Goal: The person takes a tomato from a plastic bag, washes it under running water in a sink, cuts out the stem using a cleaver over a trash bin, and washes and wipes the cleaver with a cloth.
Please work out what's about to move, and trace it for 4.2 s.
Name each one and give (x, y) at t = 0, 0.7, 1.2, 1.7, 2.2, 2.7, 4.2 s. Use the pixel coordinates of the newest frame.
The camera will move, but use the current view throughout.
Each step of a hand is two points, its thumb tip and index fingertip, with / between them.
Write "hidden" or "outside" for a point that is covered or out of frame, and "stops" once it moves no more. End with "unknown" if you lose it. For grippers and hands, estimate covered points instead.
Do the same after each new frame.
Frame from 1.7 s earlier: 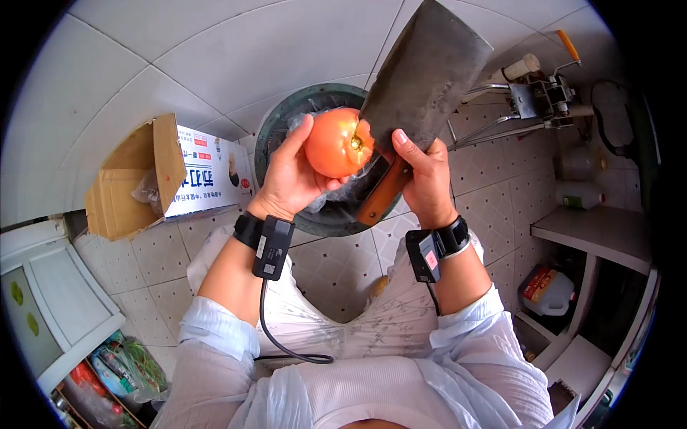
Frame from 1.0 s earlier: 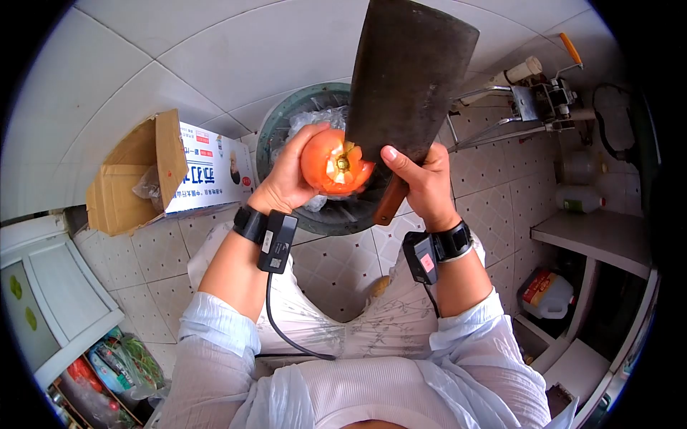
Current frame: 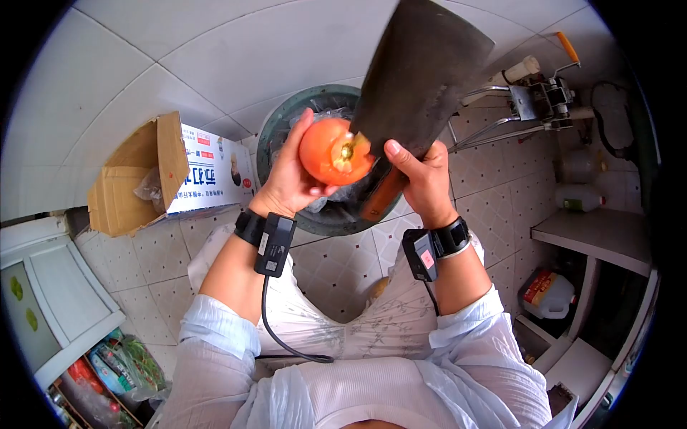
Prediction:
red tomato: (334, 151) (334, 148) (331, 134) stops
cleaver with wooden handle: (413, 97) (398, 97) (403, 103) (399, 98) (398, 105) stops
tomato stem piece: (348, 151) (341, 149) (344, 134) (340, 135) (341, 136) stops
left hand: (308, 113)/(346, 133) (314, 109)/(341, 131) (320, 116)/(329, 112) (325, 120)/(328, 116) (327, 119)/(331, 115) (329, 118)/(332, 111) (331, 124)/(338, 113)
right hand: (390, 139)/(384, 134) (376, 143)/(378, 149) (381, 139)/(381, 149) (371, 142)/(369, 147) (376, 137)/(374, 142) (376, 141)/(374, 147) (384, 130)/(379, 139)

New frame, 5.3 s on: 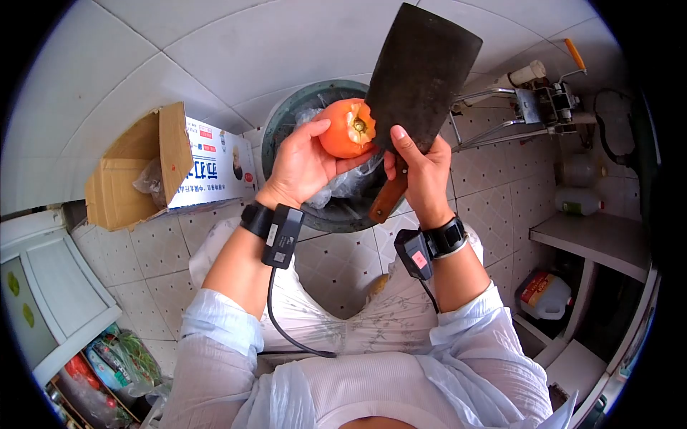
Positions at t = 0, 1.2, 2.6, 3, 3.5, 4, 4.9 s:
red tomato: (346, 129) (340, 140) (316, 119) (325, 127) (319, 131) (304, 130) (327, 138)
cleaver with wooden handle: (416, 94) (417, 95) (407, 101) (407, 98) (410, 98) (432, 107) (451, 166)
tomato stem piece: (360, 125) (347, 134) (344, 136) (349, 139) (355, 143) stops
left hand: (320, 104)/(358, 105) (312, 103)/(356, 128) (333, 108)/(314, 102) (337, 112)/(318, 105) (283, 102)/(317, 109) (260, 108)/(322, 105) (276, 112)/(340, 115)
right hand: (396, 127)/(396, 135) (393, 137)/(390, 146) (390, 132)/(392, 136) (381, 139)/(382, 149) (386, 132)/(389, 139) (404, 130)/(404, 137) (430, 199)/(429, 200)

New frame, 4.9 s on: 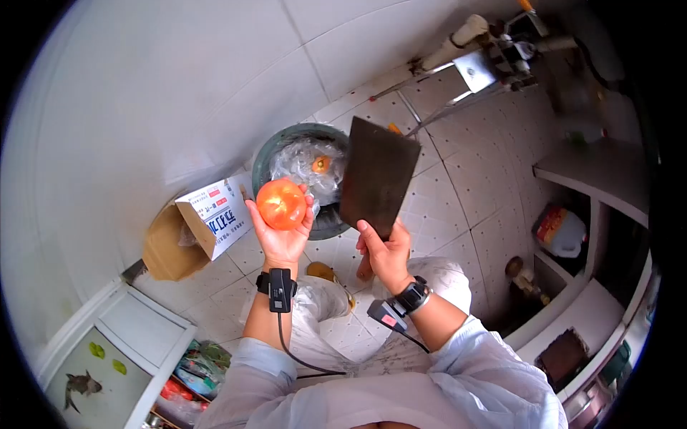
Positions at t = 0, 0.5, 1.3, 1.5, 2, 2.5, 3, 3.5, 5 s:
cleaver with wooden handle: (377, 189) (538, 258) hidden hidden hidden hidden hidden hidden hidden
left hand: (244, 202)/(285, 181) (239, 161)/(293, 173) unknown
right hand: (361, 224)/(363, 222) (557, 324)/(548, 321) unknown

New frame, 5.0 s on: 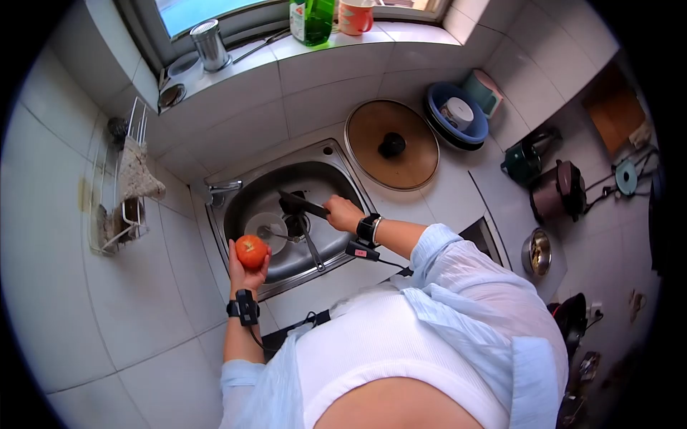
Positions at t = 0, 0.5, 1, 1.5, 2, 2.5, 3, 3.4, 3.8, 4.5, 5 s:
red tomato: (251, 251) (259, 247) (270, 237) (273, 225) (279, 220) (312, 214) (320, 200) (321, 193) (329, 190) (362, 208) (400, 211)
cleaver with wooden handle: (307, 205) (305, 220) (420, 226) (416, 211) (413, 208) (426, 211) stops
left hand: (229, 238)/(255, 240) (243, 235)/(257, 234) (265, 223)/(263, 228) (291, 225)/(261, 222) (273, 209)/(270, 214) (279, 206)/(317, 202) (220, 205)/(219, 194) (250, 200)/(250, 196) (257, 193)/(259, 201) (218, 202)/(231, 208) (256, 227)/(257, 205)
right hand: (330, 216)/(325, 214) (343, 229)/(336, 222) (449, 241)/(440, 231) (443, 229)/(435, 216) (433, 219)/(428, 206) (320, 248)/(310, 178) (318, 219)/(325, 170) (320, 211)/(333, 168) (327, 208)/(341, 168) (357, 230)/(372, 178) (393, 235)/(406, 184)

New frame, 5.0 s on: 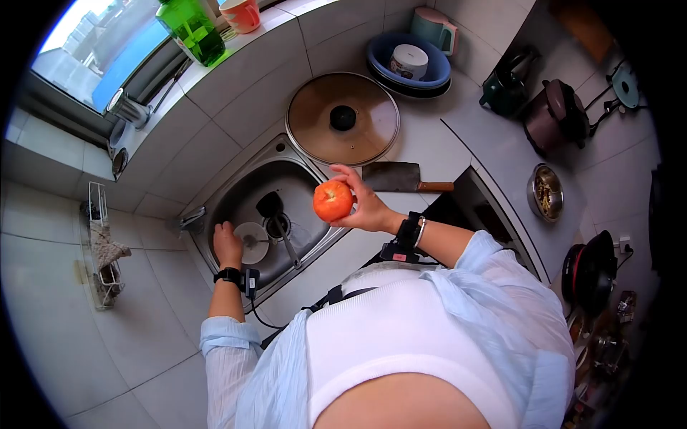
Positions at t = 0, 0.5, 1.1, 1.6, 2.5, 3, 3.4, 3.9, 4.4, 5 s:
red tomato: (333, 201) (403, 173) (532, 270) (563, 363) (576, 381) (579, 370) (579, 372) hidden hidden hidden
cleaver with wooden handle: (397, 178) (397, 178) (397, 178) (397, 178) (397, 178) (397, 178) (397, 178) (397, 178) (393, 179) (368, 197)
left hand: (238, 240)/(233, 219) (236, 229)/(231, 216) (326, 209)/(312, 187) (511, 238)/(500, 229) (553, 252)/(551, 260) (529, 354)/(530, 355) (474, 382)/(481, 386) (390, 383)/(401, 388) (269, 291)/(260, 283) (105, 237)/(115, 239)
right hand: (333, 227)/(332, 168) (394, 198)/(413, 141) (515, 272)/(545, 260) (552, 359)/(564, 361) (572, 377)/(572, 384) (573, 367)/(579, 372) (527, 373)/(528, 369) (504, 302)/(502, 297) (432, 192)/(422, 178) (419, 219)/(417, 216)

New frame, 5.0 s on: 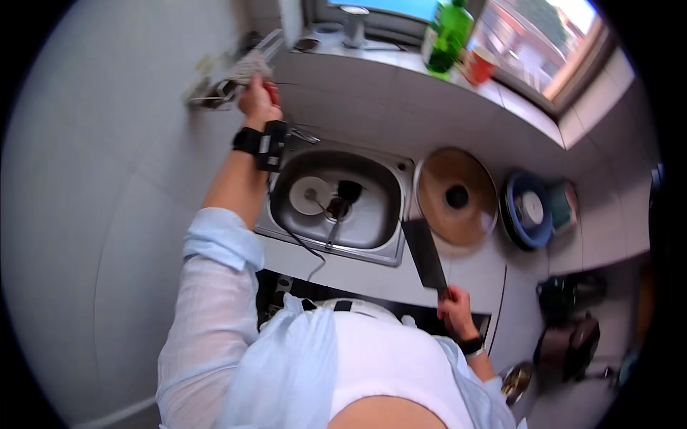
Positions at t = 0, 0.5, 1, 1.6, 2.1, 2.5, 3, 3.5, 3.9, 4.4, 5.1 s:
cleaver with wooden handle: (426, 258) (383, 184) (384, 182) (382, 168) (392, 183) (404, 180) (407, 180) (389, 187) (390, 187) (398, 180) (374, 219)
grey dishcloth: (249, 71) (332, 148) (360, 162) (370, 183) (377, 179) (373, 165) (383, 183) (389, 131) (356, 142) (379, 188) (376, 161)
left hand: (255, 71)/(260, 80) (329, 156)/(333, 160) (356, 208)/(356, 201) (389, 204)/(394, 191) (377, 181)/(388, 161) (375, 180)/(386, 161) (380, 180)/(393, 169) (390, 144)/(396, 121) (362, 131)/(381, 131) (383, 173)/(396, 180) (381, 199)/(391, 199)
right hand: (440, 305)/(441, 302) (408, 196)/(390, 217) (400, 196)/(385, 218) (401, 201)/(382, 218) (408, 200)/(389, 222) (423, 198)/(400, 214) (425, 200)/(400, 216) (411, 201)/(391, 227) (419, 208)/(398, 232) (418, 199)/(398, 218) (398, 213)/(390, 242)

